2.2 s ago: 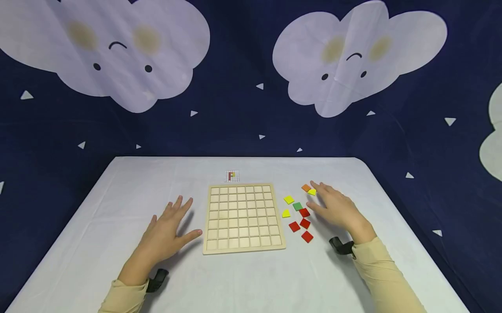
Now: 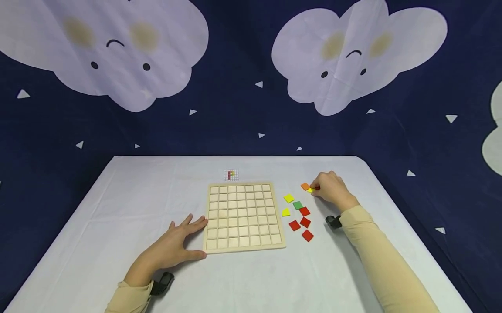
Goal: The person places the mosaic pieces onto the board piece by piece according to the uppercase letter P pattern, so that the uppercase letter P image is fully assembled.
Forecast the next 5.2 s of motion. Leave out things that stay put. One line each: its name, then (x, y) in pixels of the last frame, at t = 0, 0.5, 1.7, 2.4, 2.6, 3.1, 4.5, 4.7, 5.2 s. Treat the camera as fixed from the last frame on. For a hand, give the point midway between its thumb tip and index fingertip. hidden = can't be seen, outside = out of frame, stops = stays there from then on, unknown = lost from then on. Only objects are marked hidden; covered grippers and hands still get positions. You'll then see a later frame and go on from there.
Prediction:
yellow mosaic tile: (311, 190) (310, 191) (308, 193) (303, 189) (295, 188) (272, 189) (249, 195) stops
right hand: (313, 191) (313, 192) (311, 195) (305, 194) (296, 192) (273, 191) (251, 198) stops

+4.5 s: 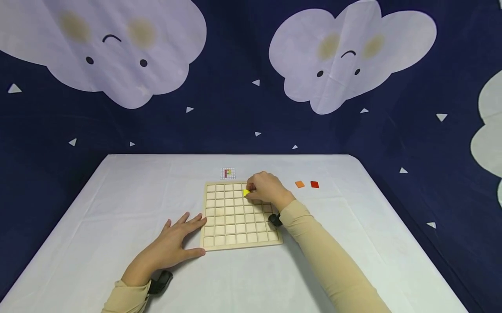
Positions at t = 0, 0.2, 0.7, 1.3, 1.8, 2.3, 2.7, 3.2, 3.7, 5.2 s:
right hand: (248, 196) (248, 196) (248, 197) (248, 197) (248, 197) (248, 196) (247, 196) (247, 197) (247, 196) (306, 181)

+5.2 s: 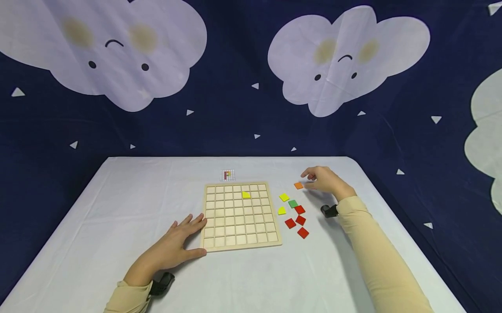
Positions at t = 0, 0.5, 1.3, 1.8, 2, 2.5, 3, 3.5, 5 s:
orange mosaic tile: (298, 186) (298, 186) (298, 185) (294, 183) (286, 182) (271, 183) (254, 187) (243, 192) (236, 195)
right hand: (305, 182) (303, 185) (299, 187) (295, 186) (288, 183) (273, 186) (254, 191) (244, 194) (237, 197)

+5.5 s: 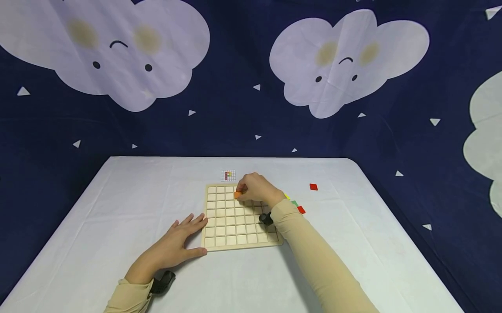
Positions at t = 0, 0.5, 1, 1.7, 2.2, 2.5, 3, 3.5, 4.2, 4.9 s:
right hand: (237, 198) (241, 194) (284, 179) (310, 184) (315, 187) stops

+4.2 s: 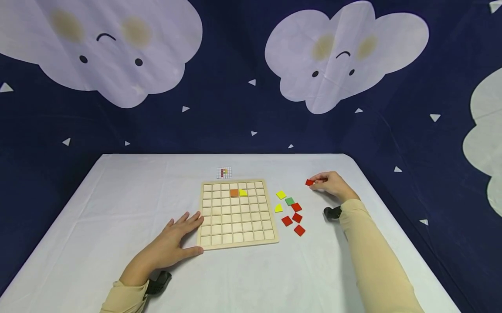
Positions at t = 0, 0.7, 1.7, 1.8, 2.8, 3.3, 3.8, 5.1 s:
red mosaic tile: (310, 183) (310, 182) (283, 175) (275, 176) (233, 189) (226, 192) stops
right hand: (312, 184) (311, 184) (285, 177) (277, 177) (235, 190) (228, 193) stops

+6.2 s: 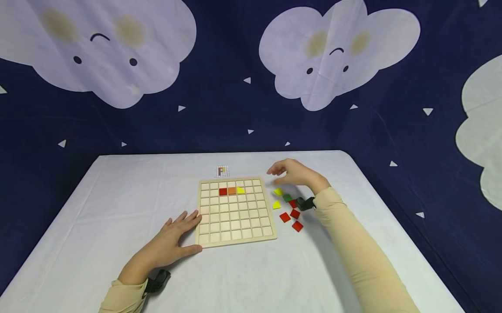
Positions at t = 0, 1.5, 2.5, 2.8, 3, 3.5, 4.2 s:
right hand: (272, 179) (296, 204) (297, 206) (297, 206) (298, 207) (297, 206) (293, 197)

